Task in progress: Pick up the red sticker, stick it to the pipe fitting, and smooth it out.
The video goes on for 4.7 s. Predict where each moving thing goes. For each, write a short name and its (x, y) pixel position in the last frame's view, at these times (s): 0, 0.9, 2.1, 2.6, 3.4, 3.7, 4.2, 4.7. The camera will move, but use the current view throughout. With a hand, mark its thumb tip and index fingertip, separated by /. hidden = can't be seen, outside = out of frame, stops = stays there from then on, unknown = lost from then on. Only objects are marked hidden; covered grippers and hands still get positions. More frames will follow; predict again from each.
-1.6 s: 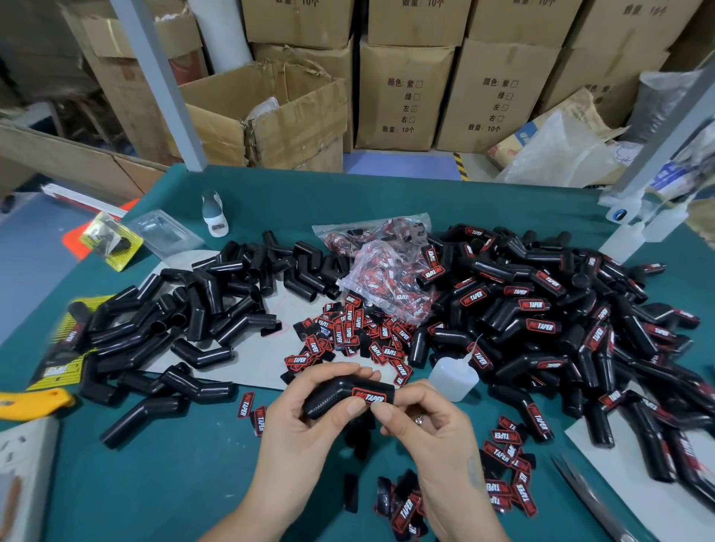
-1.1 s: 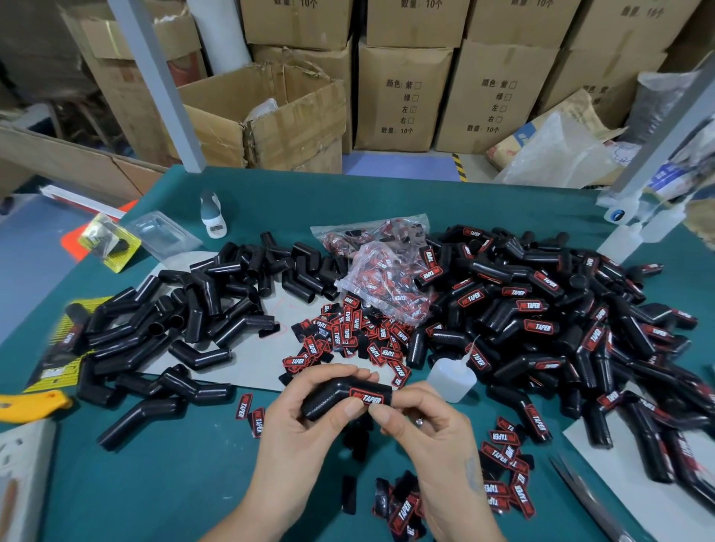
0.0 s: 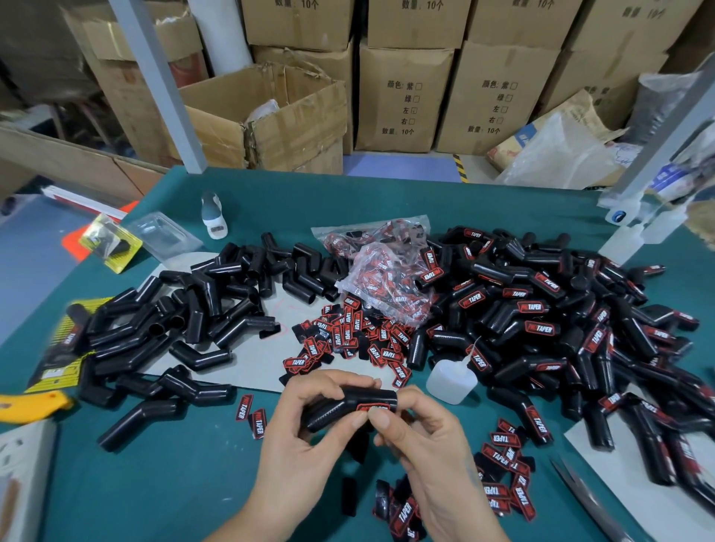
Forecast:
left hand: (363, 409)/(338, 395) (359, 406)/(370, 400) (361, 408)/(375, 398) stops
right hand: (366, 425)/(369, 420) (381, 418)/(379, 423) (386, 411)/(383, 427) (385, 410)/(382, 426) (386, 415)/(383, 428) (385, 414)/(382, 429) (387, 410)/(383, 428) (387, 408)/(382, 427)

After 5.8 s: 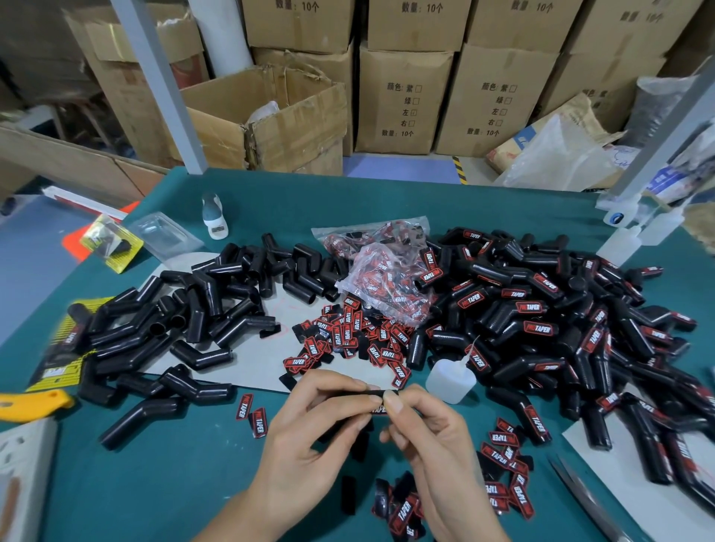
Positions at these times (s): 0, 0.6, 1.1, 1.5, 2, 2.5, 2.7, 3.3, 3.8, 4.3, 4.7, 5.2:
black angled pipe fitting with label: (351, 397) (352, 402) (347, 402) (346, 403) (349, 402) (354, 403) (359, 403) (361, 395) (340, 400) stops
red TAPER sticker: (378, 408) (377, 404) (374, 398) (371, 398) (373, 398) (377, 403) (379, 405) (375, 400) (360, 396) (358, 398) (362, 396) (366, 395)
left hand: (362, 407)/(375, 393) (360, 405)/(374, 390) (360, 402)/(374, 386) (360, 403)/(369, 379) (359, 403)/(362, 392) (362, 411)/(356, 389) (364, 411)/(360, 388) (360, 402)/(367, 392) (360, 402)/(366, 388) (362, 404)/(361, 396) (357, 402)/(366, 390) (348, 401)/(370, 387)
right hand: (388, 404)/(381, 425) (402, 387)/(387, 427) (370, 412)/(370, 412) (375, 408)/(370, 409) (378, 408)/(370, 406) (365, 415)/(362, 408) (366, 417)/(366, 412) (382, 405)/(365, 405) (379, 396)/(357, 409) (376, 401)/(351, 403) (377, 396)/(363, 415) (386, 394)/(374, 424)

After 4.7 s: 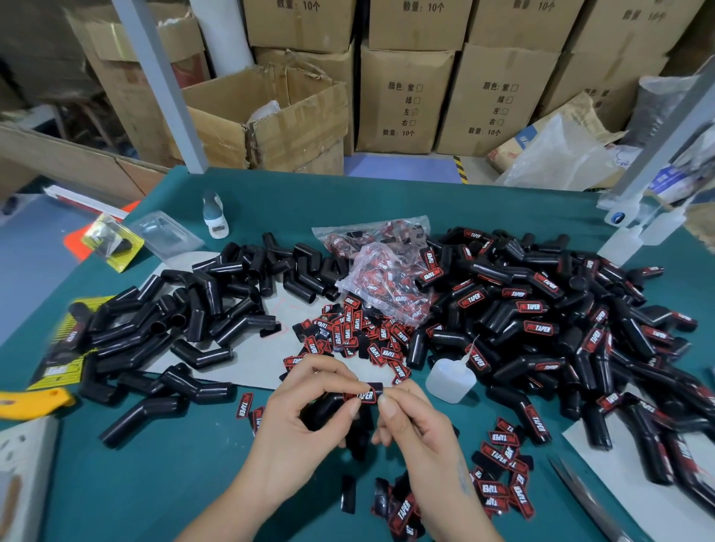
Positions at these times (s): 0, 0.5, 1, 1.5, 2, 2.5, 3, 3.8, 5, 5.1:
black angled pipe fitting with label: (336, 401) (337, 401) (350, 397) (354, 398) (353, 396) (351, 400) (350, 396) (342, 401) stops
red TAPER sticker: (362, 396) (366, 394) (375, 400) (377, 402) (375, 402) (373, 406) (372, 405) (366, 405) (370, 397) (368, 396)
left hand: (356, 401)/(365, 390) (348, 400)/(370, 386) (354, 410)/(341, 352) (356, 411)/(345, 360) (354, 410)/(347, 360) (354, 405)/(355, 366) (364, 400)/(373, 381) (360, 398)/(375, 378) (358, 401)/(366, 391) (356, 398)/(363, 389)
right hand: (377, 395)/(363, 414) (386, 393)/(373, 423) (362, 413)/(355, 392) (371, 406)/(361, 390) (377, 403)/(360, 386) (364, 412)/(354, 392) (371, 409)/(356, 403) (378, 403)/(374, 442) (390, 395)/(375, 438) (389, 397)/(366, 430)

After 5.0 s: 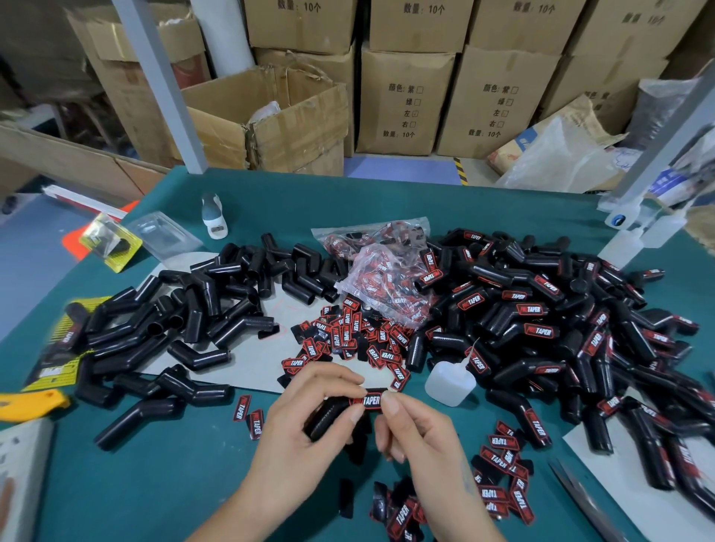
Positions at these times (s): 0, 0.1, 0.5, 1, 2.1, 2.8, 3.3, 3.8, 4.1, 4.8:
red TAPER sticker: (369, 400) (367, 399) (363, 403) (370, 408) (370, 414) (378, 414) (378, 413) (376, 412) (376, 408) (371, 406)
right hand: (388, 398)/(374, 442) (388, 401)/(364, 433) (383, 410)/(363, 451) (384, 408)/(377, 462) (374, 407)/(359, 439) (392, 399)/(365, 444) (390, 401)/(371, 456) (395, 394)/(373, 460) (398, 394)/(373, 459) (372, 407)/(347, 419)

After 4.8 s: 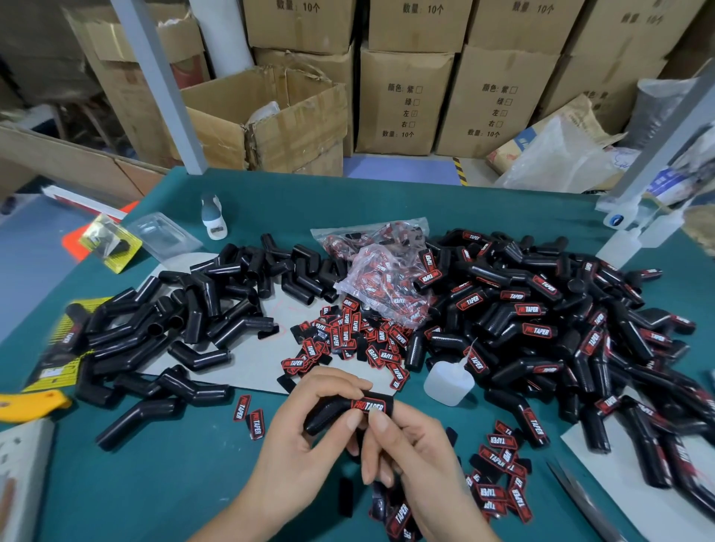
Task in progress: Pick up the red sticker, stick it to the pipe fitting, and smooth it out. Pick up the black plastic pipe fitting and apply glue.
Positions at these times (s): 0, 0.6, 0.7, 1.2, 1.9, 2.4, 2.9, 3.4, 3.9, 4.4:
black angled pipe fitting with label: (345, 405) (355, 406) (356, 405) (351, 401) (346, 404) (402, 390) (531, 299) (478, 348) stops
red TAPER sticker: (370, 406) (373, 412) (376, 410) (375, 411) (402, 404) (426, 398) hidden hidden hidden hidden
plain black angled pipe fitting: (241, 325) (241, 325) (241, 325) (241, 325) (241, 325) (243, 327) (244, 329) (346, 387) (352, 393) (341, 392)
left hand: (353, 407)/(358, 395) (359, 412)/(365, 405) (360, 411)/(363, 402) (360, 409)/(370, 403) (363, 416)/(365, 411) (279, 349)/(290, 334) (227, 365)/(246, 324) (340, 386)/(336, 366) (349, 394)/(332, 375) (351, 400)/(352, 379)
right hand: (371, 407)/(346, 418) (379, 399)/(363, 435) (382, 397)/(361, 433) (397, 392)/(372, 465) (367, 414)/(366, 460) (445, 397)/(475, 381) (531, 352)/(550, 322) (486, 407)/(484, 376) (492, 379)/(517, 349) (436, 390)/(447, 375)

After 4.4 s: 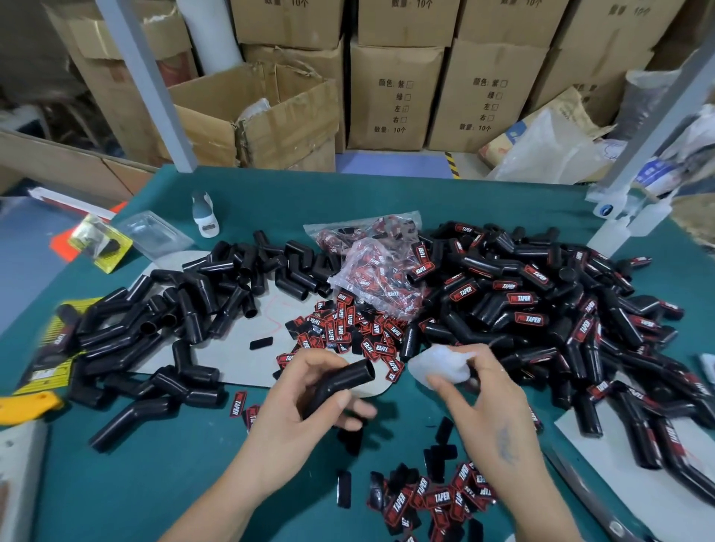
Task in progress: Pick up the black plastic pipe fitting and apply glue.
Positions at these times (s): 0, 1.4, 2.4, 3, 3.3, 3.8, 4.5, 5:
plain black angled pipe fitting: (335, 383) (357, 413) (358, 425) stops
white squeeze glue bottle: (440, 365) (491, 387) (497, 397) stops
left hand: (346, 392)/(347, 371) (371, 433)/(364, 356) (372, 454)/(376, 365) (375, 451)/(377, 367) (372, 454)/(378, 367) (363, 459)/(380, 371) (364, 465)/(382, 374) (374, 466)/(382, 374)
right hand: (431, 380)/(441, 364) (490, 379)/(475, 367) (501, 389)/(480, 380) (495, 387)/(479, 379) (497, 387)/(480, 379) (499, 386)/(479, 378) (492, 388)/(477, 378) (493, 388)/(478, 378)

